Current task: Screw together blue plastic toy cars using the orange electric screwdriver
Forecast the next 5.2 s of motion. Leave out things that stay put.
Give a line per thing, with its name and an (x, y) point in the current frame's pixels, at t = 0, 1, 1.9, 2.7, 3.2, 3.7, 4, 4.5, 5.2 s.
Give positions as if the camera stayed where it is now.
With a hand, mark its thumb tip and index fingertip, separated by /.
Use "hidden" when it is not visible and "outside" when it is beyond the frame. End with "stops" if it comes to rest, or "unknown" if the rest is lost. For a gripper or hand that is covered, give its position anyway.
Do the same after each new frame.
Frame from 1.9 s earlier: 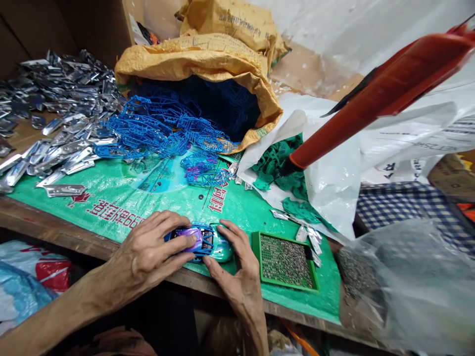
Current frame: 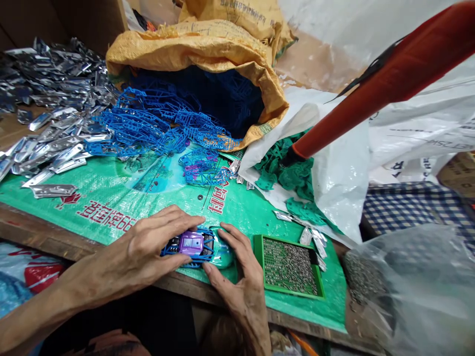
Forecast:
left hand: (185, 252)/(206, 223) (190, 252)/(204, 245) (189, 250)/(201, 243) (188, 249)/(199, 224) (188, 248)/(205, 222) (188, 250)/(203, 228) (190, 246)/(203, 229) (195, 241)/(196, 222) (181, 252)/(194, 234)
right hand: (209, 259)/(218, 231) (208, 261)/(217, 233) (207, 261)/(218, 233) (207, 260)/(216, 232) (208, 261)/(217, 232) (201, 260)/(210, 237) (203, 257)/(209, 240) (197, 259)/(207, 238) (192, 258)/(209, 232)

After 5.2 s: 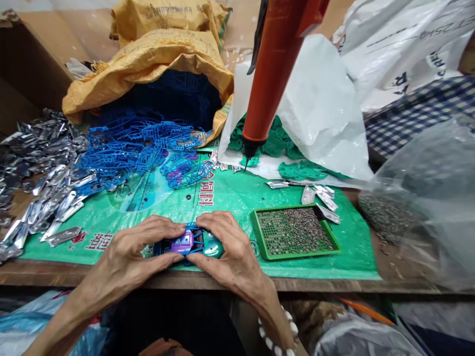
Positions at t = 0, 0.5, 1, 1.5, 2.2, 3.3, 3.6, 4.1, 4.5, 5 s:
blue, teal and purple toy car: (186, 243) (192, 243) (191, 243) (192, 244) (218, 241) (223, 239) stops
orange electric screwdriver: (276, 57) (276, 57) (276, 57) (276, 57) (272, 41) (392, 108) (368, 112) (378, 111) hidden hidden
left hand: (178, 253)/(185, 233) (171, 258)/(190, 241) (180, 255)/(192, 239) (183, 251)/(194, 237) (206, 259)/(211, 237) (215, 255)/(220, 234) (214, 254)/(219, 234) (216, 254)/(218, 233) (220, 249)/(223, 234) (226, 254)/(225, 234)
right hand: (187, 255)/(192, 226) (189, 259)/(194, 225) (195, 252)/(193, 228) (196, 251)/(193, 228) (231, 82)/(253, 69) (281, 162)/(285, 147) (274, 161)/(287, 139) (272, 165)/(284, 158) (291, 148)/(307, 136) (220, 141)/(245, 120)

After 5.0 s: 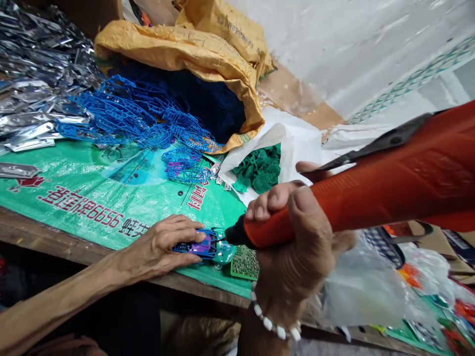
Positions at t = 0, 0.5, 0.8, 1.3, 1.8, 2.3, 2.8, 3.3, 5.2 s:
orange electric screwdriver: (367, 188) (354, 176) (353, 177) (421, 217) (396, 236) (389, 236) (377, 228) (370, 224) (401, 247)
right hand: (291, 188)/(305, 182) (268, 184)/(295, 161) (256, 189)/(286, 171) (294, 204)/(329, 182) (286, 222)/(286, 228) (284, 222)/(283, 230) (281, 220)/(282, 227) (324, 198)/(340, 178) (303, 224)/(332, 211)

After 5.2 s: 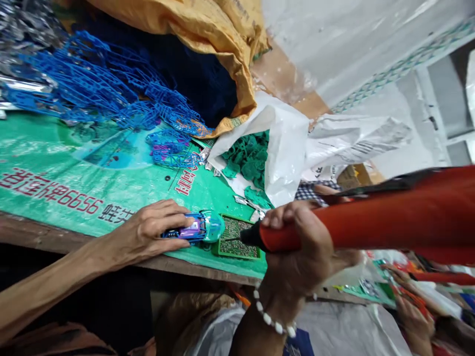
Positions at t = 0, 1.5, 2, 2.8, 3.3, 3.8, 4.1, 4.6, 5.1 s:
blue, teal and purple toy car: (194, 227) (195, 230) (200, 228) (200, 228) (200, 228) (174, 214) (170, 215) (163, 216) (160, 214)
orange electric screwdriver: (375, 220) hidden (299, 166) (282, 158) (300, 142) (321, 123) hidden hidden hidden
left hand: (187, 241)/(197, 224) (195, 246)/(196, 223) (197, 237)/(197, 215) (198, 239)/(195, 220) (196, 235)/(197, 217) (153, 224)/(181, 204) (161, 229)/(176, 199) (157, 226)/(170, 197) (157, 222)/(168, 194)

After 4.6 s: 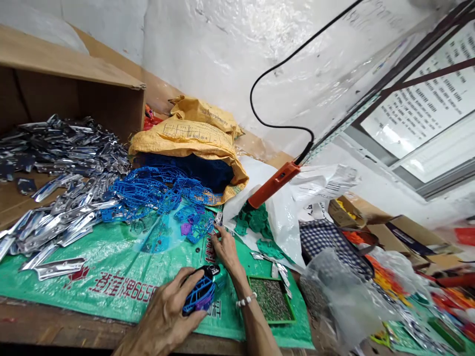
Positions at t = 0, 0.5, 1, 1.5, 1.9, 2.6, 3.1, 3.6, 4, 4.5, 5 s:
blue, teal and purple toy car: (200, 292) (198, 290) (191, 283) (189, 278) (193, 278) (187, 287) (187, 292) (189, 294) (187, 283) (186, 286) (186, 288)
silver side trim piece: hidden hidden (225, 256) (223, 271) (221, 290) (204, 290) (198, 288) (195, 291) (215, 290) (198, 291) (194, 298)
left hand: (195, 304)/(205, 271) (194, 299)/(204, 268) (197, 286)/(194, 268) (195, 283)/(193, 266) (199, 283)/(198, 270) (197, 274)/(192, 257) (197, 273)/(196, 263) (200, 274)/(202, 275) (190, 265)/(191, 262) (172, 253)/(185, 258) (178, 262)/(182, 248)
right hand: (207, 233)/(211, 226) (201, 226)/(205, 221) (216, 261)/(220, 254) (217, 259)/(221, 254) (224, 278)/(217, 277) (201, 287)/(206, 276) (206, 300)/(199, 286) (205, 308)/(198, 287) (220, 304)/(216, 286) (201, 308)/(199, 289) (202, 317)/(197, 294)

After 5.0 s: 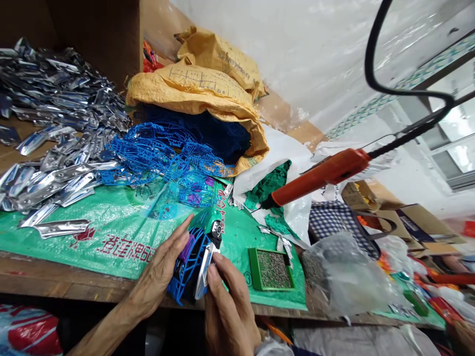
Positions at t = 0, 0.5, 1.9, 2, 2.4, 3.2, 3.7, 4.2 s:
blue, teal and purple toy car: (194, 256) (194, 260) (192, 250) (192, 249) (208, 253) (229, 272) (223, 274) (232, 274)
silver side trim piece: (205, 270) (203, 267) (197, 256) (199, 255) (215, 255) (226, 271) (224, 273) (232, 272)
left hand: (187, 233)/(191, 218) (188, 236)/(194, 220) (194, 242)/(186, 214) (195, 242)/(185, 214) (210, 247)/(191, 218) (225, 275)/(226, 256) (210, 275)/(221, 257) (233, 275)/(231, 256)
right hand: (211, 286)/(209, 269) (213, 281)/(206, 265) (198, 274)/(211, 252) (192, 270)/(204, 250) (216, 269)/(219, 248) (250, 264)/(246, 250) (311, 180)/(318, 186) (290, 162)/(290, 161)

